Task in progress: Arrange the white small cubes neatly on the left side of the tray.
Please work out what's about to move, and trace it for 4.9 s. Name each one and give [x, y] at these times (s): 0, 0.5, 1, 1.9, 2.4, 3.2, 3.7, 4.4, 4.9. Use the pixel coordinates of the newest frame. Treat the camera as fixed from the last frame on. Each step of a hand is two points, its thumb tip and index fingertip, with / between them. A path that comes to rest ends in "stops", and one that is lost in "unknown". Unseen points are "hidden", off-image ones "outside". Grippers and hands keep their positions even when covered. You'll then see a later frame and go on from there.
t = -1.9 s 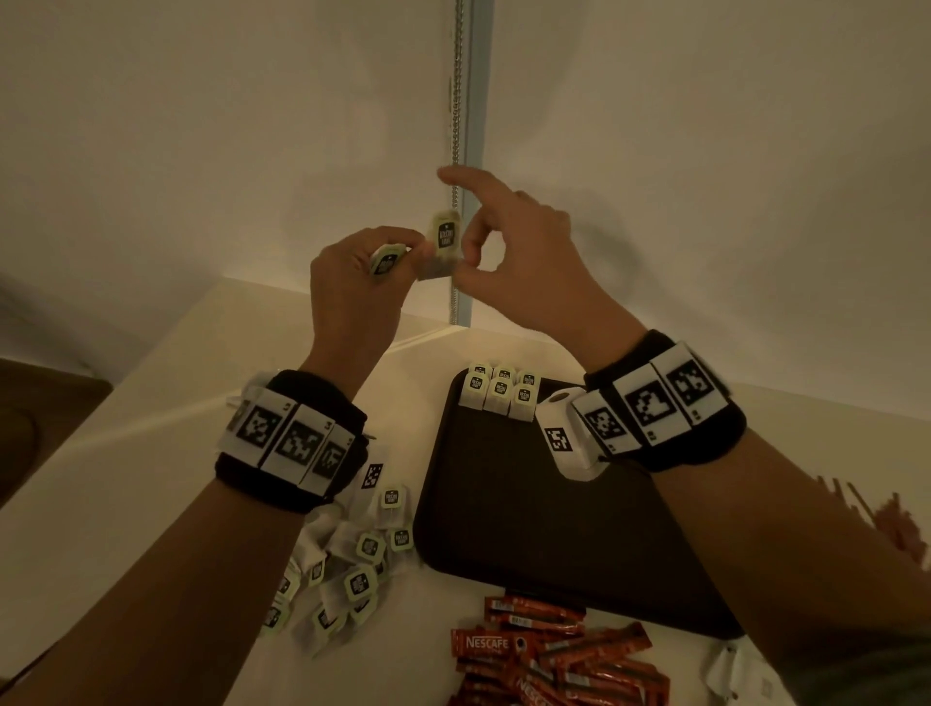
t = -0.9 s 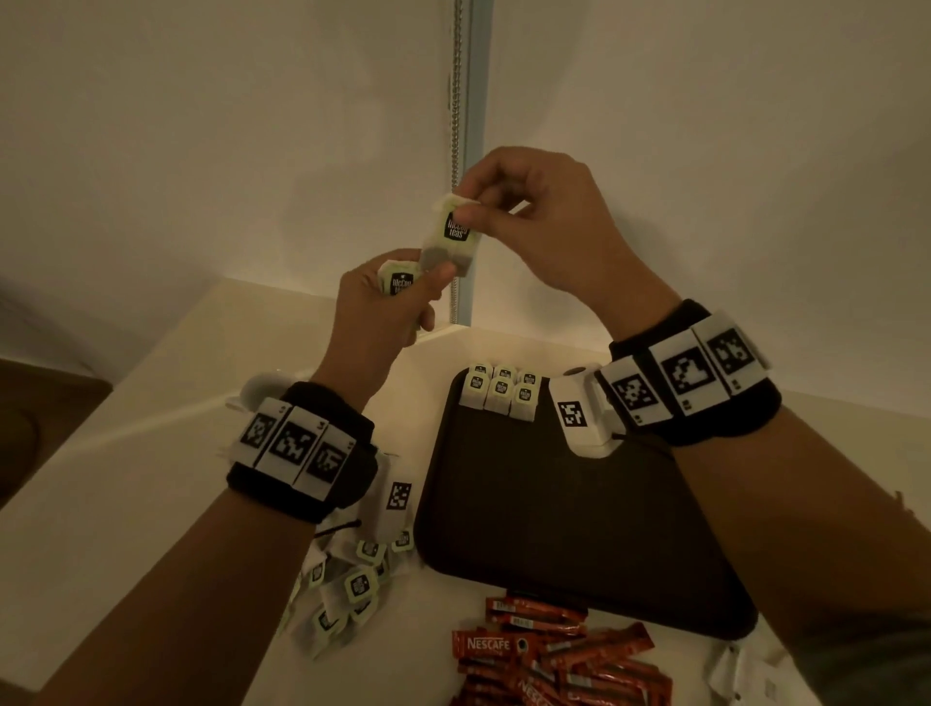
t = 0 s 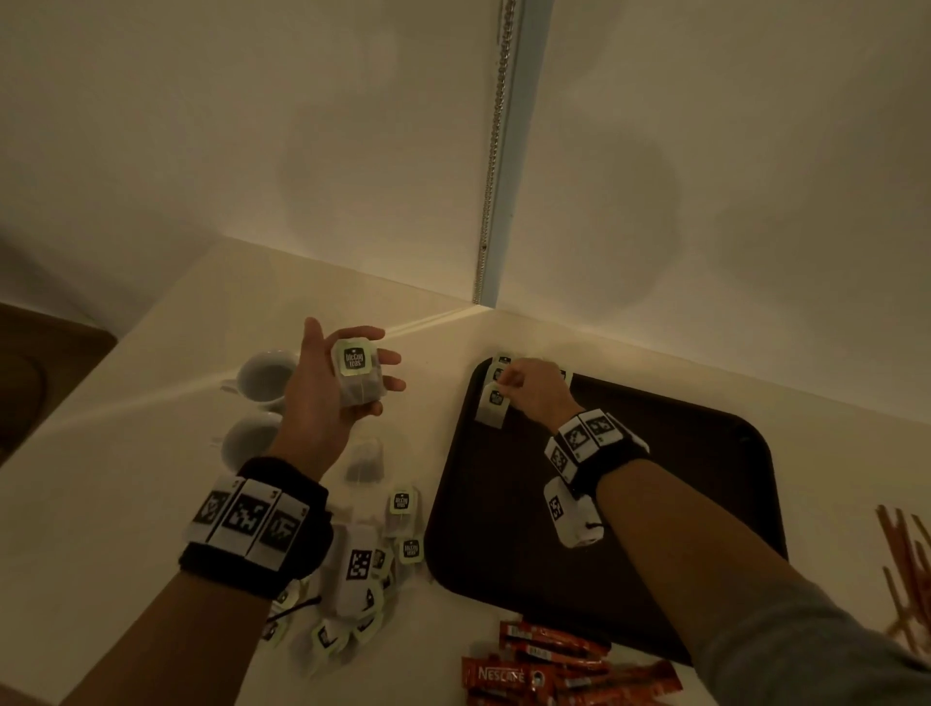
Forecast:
white tea bag with dark label: [356, 370] [388, 368] [429, 338] [484, 233] [497, 228] [548, 331] [523, 415] [521, 404] [521, 404]
white tea bag with dark label: hidden hidden hidden [417, 277] [430, 275] [435, 335] [420, 325] [433, 323] [487, 223]
left hand: [313, 319]/[385, 338] [337, 313]/[424, 344] [398, 280]/[463, 315] [489, 258]/[484, 250] [508, 260]/[495, 240] [435, 313]/[450, 313] [415, 309]/[439, 301] [372, 267]/[449, 291] [484, 267]/[480, 212]
right hand: [499, 387]/[500, 384] [471, 326]/[468, 324] [431, 305]/[425, 294] [492, 181]/[488, 180] [505, 173]/[502, 172] [553, 306]/[547, 300] [530, 399]/[530, 397] [506, 307]/[503, 310] [517, 190]/[513, 180]

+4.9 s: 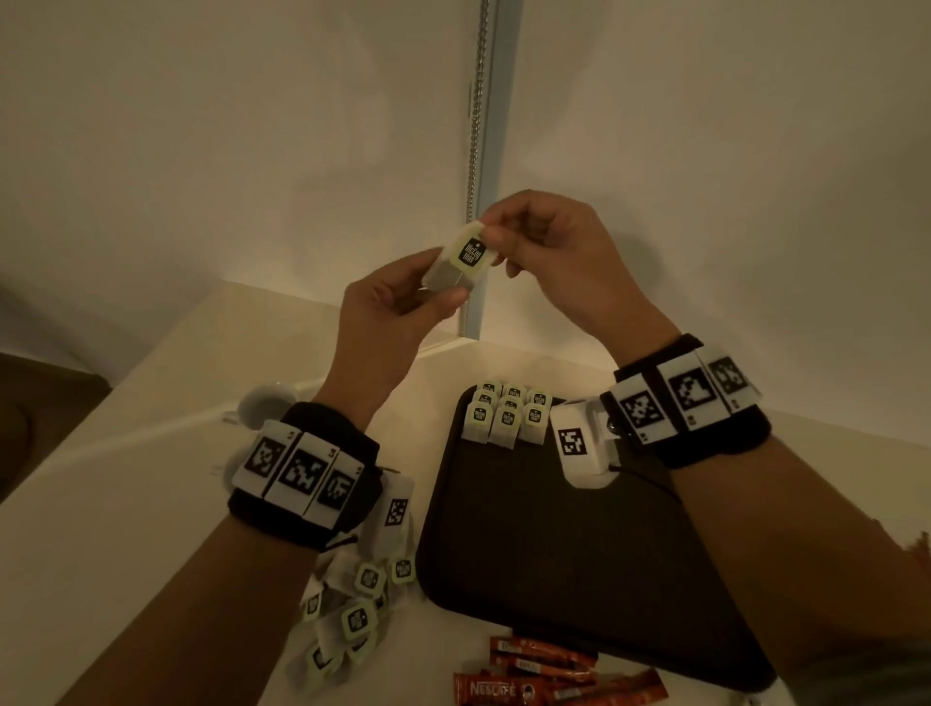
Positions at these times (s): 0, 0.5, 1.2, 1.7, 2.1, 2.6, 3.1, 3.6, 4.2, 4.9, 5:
white tea bag with dark label: [461, 261] [468, 250] [481, 277] [516, 325] [552, 458] [531, 435] stops
white tea bag with dark label: hidden hidden hidden hidden hidden [358, 487] [358, 487] [344, 494] [281, 521] [269, 526] [270, 524]
left hand: [461, 297]/[456, 252] [467, 271]/[458, 230] [503, 298]/[508, 268] [502, 370]/[492, 321] [381, 444]/[398, 438] [296, 543]/[314, 536] [274, 604]/[291, 595] [279, 606]/[290, 597] [317, 491]/[315, 504] [291, 500]/[309, 496] [290, 502]/[310, 500]
right hand: [485, 234]/[481, 226] [490, 211]/[483, 208] [476, 227]/[466, 223] [519, 296]/[515, 295] [562, 438]/[557, 434] [543, 417]/[541, 416] [401, 484]/[401, 462] [339, 516]/[347, 484] [385, 576]/[366, 490] [371, 553]/[361, 534] [365, 541]/[361, 525]

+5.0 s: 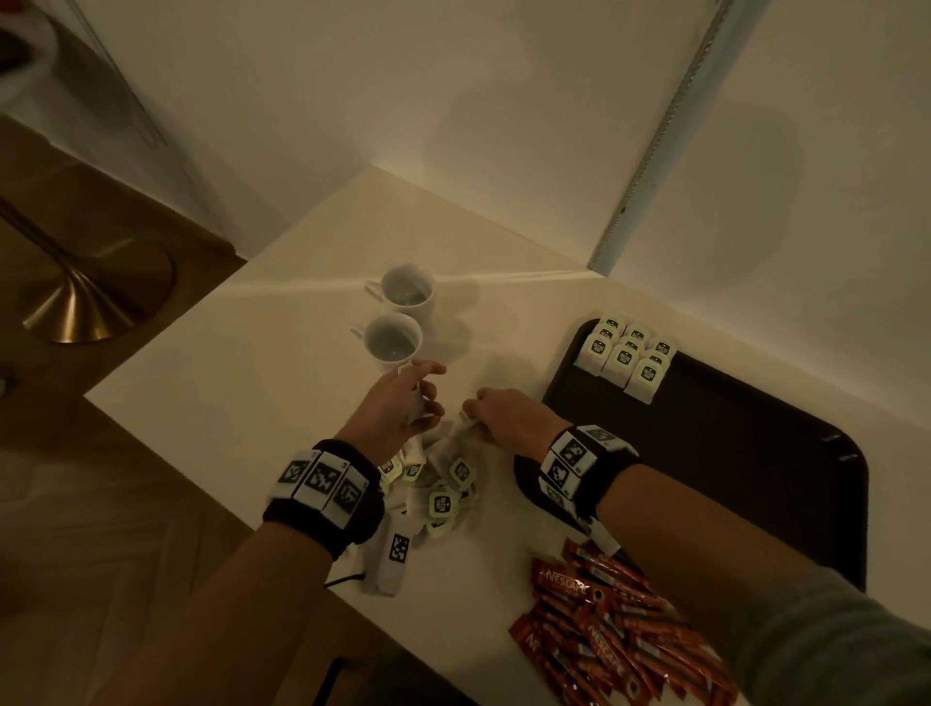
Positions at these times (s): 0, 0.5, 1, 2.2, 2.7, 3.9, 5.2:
white tea bag with dark label: [463, 429] [492, 370] [632, 278] [711, 192] [715, 187] [750, 195] [593, 368]
white tea bag with dark label: hidden hidden [549, 286] [594, 230] [596, 228] [631, 199] [531, 290]
left hand: [430, 368]/[447, 372] [485, 333]/[515, 337] [608, 291]/[601, 288] [642, 224]/[649, 210] [646, 218]/[652, 208] [689, 203]/[697, 198] [512, 227]/[569, 276]
right hand: [475, 426]/[471, 413] [509, 367]/[487, 356] [644, 272]/[617, 251] [709, 188]/[720, 106] [697, 198]/[694, 102] [702, 158]/[706, 171] [602, 357]/[600, 354]

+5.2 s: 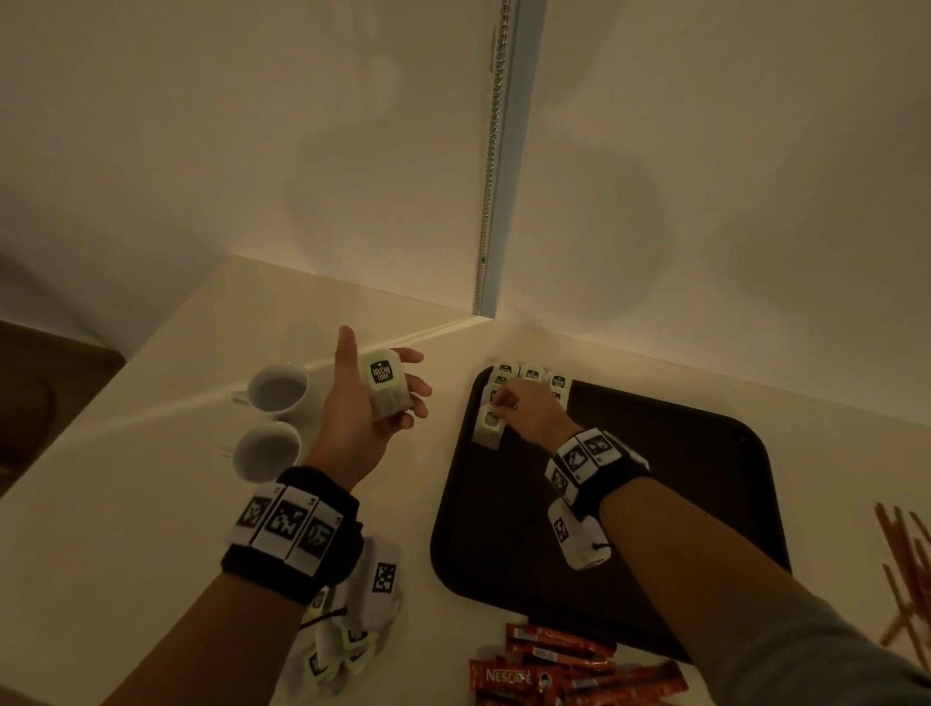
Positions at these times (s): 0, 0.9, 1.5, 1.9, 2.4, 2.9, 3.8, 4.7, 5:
white tea bag with dark label: [384, 383] [434, 345] [469, 241] [487, 238] [508, 269] [521, 452] [516, 427] stops
white tea bag with dark label: hidden [424, 380] [399, 309] [426, 309] [439, 357] [404, 391] [444, 367] [514, 293] [522, 311]
left hand: [344, 326]/[420, 359] [392, 295]/[469, 325] [474, 275]/[464, 263] [491, 270]/[483, 256] [422, 280]/[467, 292] [361, 328]/[437, 369] [387, 294]/[467, 310] [494, 264]/[507, 239] [524, 323]/[525, 292]
right hand: [498, 409]/[496, 406] [441, 319]/[434, 308] [481, 208]/[477, 192] [506, 199]/[503, 192] [529, 238]/[514, 230] [530, 435]/[526, 430] [448, 333]/[445, 326] [500, 232]/[494, 224] [513, 258]/[508, 254]

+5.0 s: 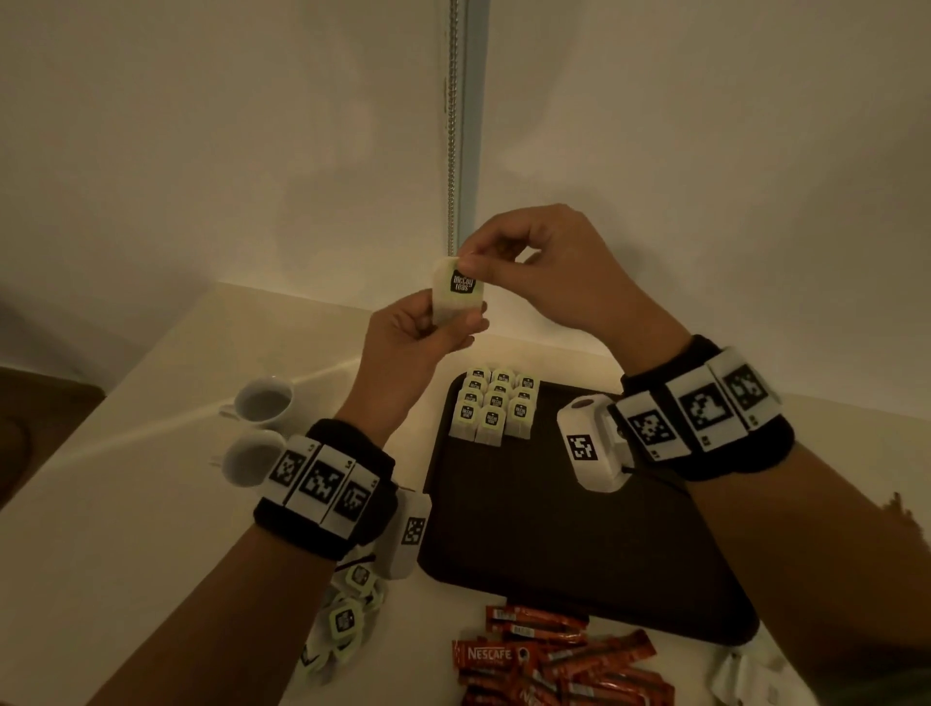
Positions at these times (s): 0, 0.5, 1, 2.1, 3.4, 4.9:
white tea bag with dark label: [458, 291] [520, 452] [518, 431] stops
white tea bag with dark label: hidden hidden hidden hidden [376, 471] [274, 439]
white tea bag with dark label: hidden hidden hidden [351, 566] [338, 427] [264, 442]
left hand: [477, 316]/[477, 290] [354, 531]/[364, 524] [275, 608]/[296, 603] outside [327, 415]/[334, 400] [328, 425]/[319, 422]
right hand: [461, 260]/[457, 257] [525, 435]/[522, 431] [528, 416]/[529, 413] [355, 595]/[335, 550] [379, 465]/[382, 453] [397, 458]/[390, 447]

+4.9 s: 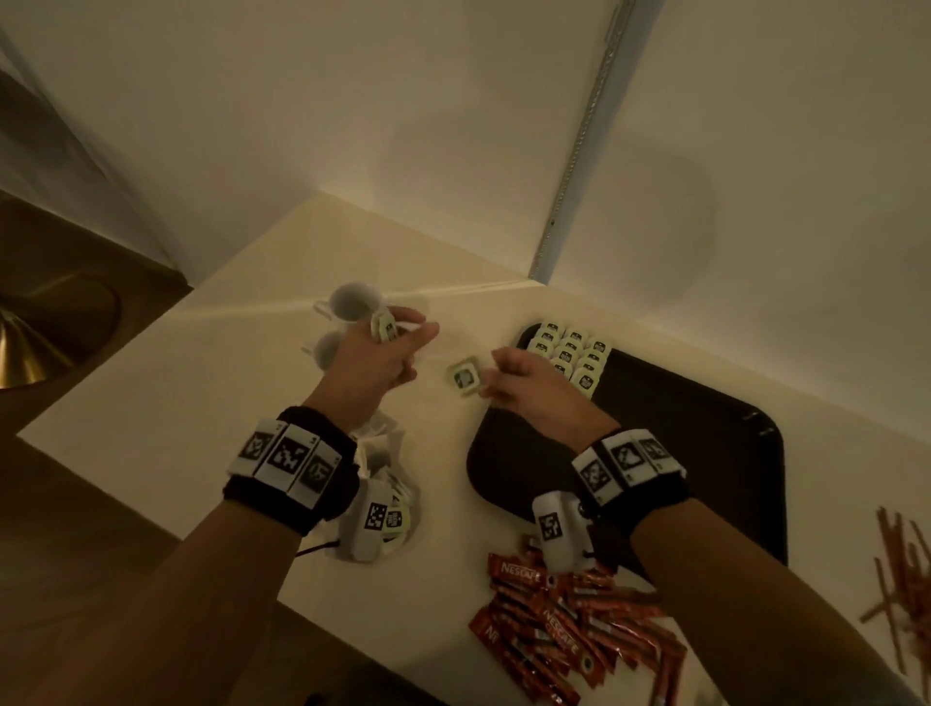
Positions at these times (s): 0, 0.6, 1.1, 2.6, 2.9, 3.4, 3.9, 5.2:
white tea bag with dark label: [464, 377] [606, 266] [682, 157] [659, 175] [651, 177] [619, 263] [531, 391] [555, 354]
white tea bag with dark label: [386, 326] [547, 247] [583, 199] [583, 210] [582, 211] [512, 301] [477, 307] [572, 207]
white tea bag with dark label: [377, 326] [538, 245] [570, 192] [568, 205] [572, 206] hidden hidden [535, 260]
left hand: [434, 326]/[426, 321] [577, 263]/[576, 264] [641, 211]/[639, 163] [650, 220]/[641, 201] [656, 214]/[650, 205] [531, 247]/[540, 275] [452, 246]/[504, 299] [558, 195]/[582, 223]
right hand: [482, 374]/[474, 366] [610, 242]/[602, 233] [682, 127]/[685, 115] [632, 152]/[628, 149] [619, 156]/[615, 146] [621, 244]/[611, 239] [542, 381]/[542, 378] [574, 187]/[569, 173]

